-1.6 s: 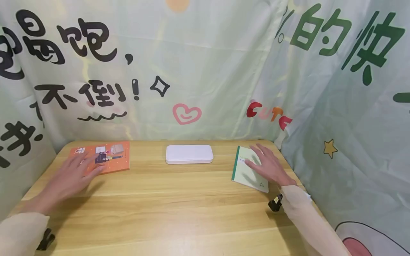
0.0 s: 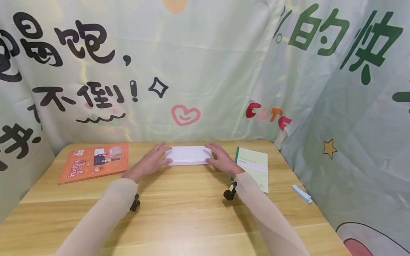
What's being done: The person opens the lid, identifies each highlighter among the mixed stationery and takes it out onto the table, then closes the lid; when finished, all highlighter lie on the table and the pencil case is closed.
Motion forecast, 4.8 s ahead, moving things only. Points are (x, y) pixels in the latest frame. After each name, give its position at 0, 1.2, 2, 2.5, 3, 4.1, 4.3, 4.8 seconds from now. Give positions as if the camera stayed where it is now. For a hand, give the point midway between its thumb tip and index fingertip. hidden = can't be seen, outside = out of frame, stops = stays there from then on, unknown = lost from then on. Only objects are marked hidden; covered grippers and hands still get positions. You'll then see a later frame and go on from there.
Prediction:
white plastic pencil case: (188, 155) (182, 162) (169, 173) stops
left hand: (174, 154) (169, 165) (154, 177) (151, 180) (153, 179) (155, 177) (155, 176) (154, 171)
right hand: (208, 153) (203, 162) (193, 173) (190, 176) (185, 177) (186, 175) (186, 175) (188, 172)

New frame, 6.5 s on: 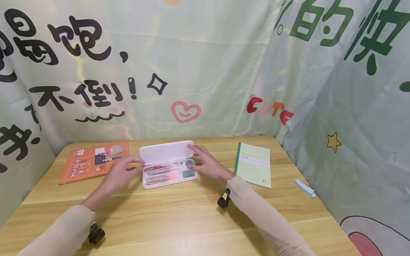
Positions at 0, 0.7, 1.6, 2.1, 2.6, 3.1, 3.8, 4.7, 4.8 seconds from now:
orange highlighter: (163, 182) (163, 182) (163, 182) (163, 182) (163, 179) (159, 173) (126, 187) (119, 201) (119, 202)
left hand: (147, 165) (155, 168) (152, 177) (153, 180) (155, 181) (150, 175) (113, 190) (108, 205) (108, 205)
right hand: (191, 156) (190, 161) (188, 166) (188, 167) unknown

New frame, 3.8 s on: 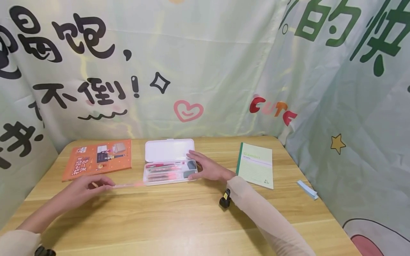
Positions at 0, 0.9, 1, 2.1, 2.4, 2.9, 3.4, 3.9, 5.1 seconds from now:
orange highlighter: (128, 186) (121, 200) stops
left hand: (115, 188) (109, 203) (110, 203) (139, 176) (151, 174) (154, 179) (156, 184) (154, 183) (149, 178)

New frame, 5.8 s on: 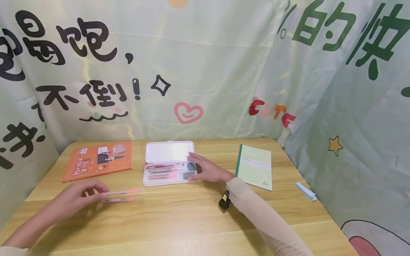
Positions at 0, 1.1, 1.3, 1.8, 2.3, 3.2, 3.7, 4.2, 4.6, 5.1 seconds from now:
orange highlighter: (122, 193) (119, 212) stops
orange highlighter: (163, 177) (163, 177) (163, 177) (163, 177) (163, 177) (166, 177) (163, 178) (150, 179) (123, 194) (117, 221)
left hand: (109, 196) (106, 215) (106, 215) (118, 190) (153, 179) (156, 182) (152, 181) (140, 182) (111, 198) (100, 222)

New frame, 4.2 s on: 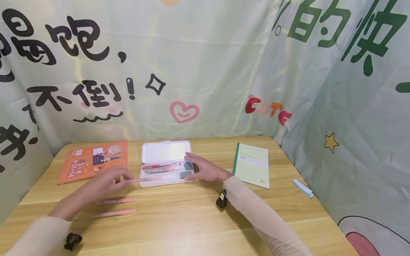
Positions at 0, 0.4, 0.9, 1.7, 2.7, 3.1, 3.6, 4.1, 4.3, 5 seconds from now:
orange highlighter: (146, 179) (119, 196) (114, 223) (111, 229) stops
orange highlighter: (161, 170) (161, 170) (161, 170) (161, 170) (161, 170) (161, 170) (161, 170) (162, 168) (164, 172) (167, 194)
left hand: (136, 183) (106, 200) (96, 224) (95, 232) (136, 177) (153, 170) (155, 174) (154, 172) (155, 176) (158, 197)

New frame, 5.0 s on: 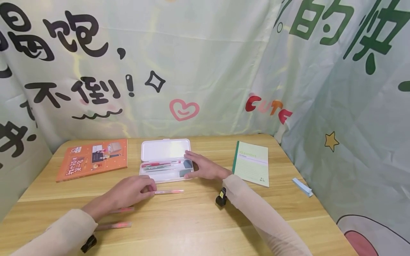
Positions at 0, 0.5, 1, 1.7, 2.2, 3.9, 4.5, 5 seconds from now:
gray highlighter: (161, 169) (161, 169) (161, 169) (161, 169) (162, 168) (166, 200) stops
left hand: (158, 195) (157, 195) (158, 189) (152, 173) (152, 174) (156, 202) (155, 206) (155, 191)

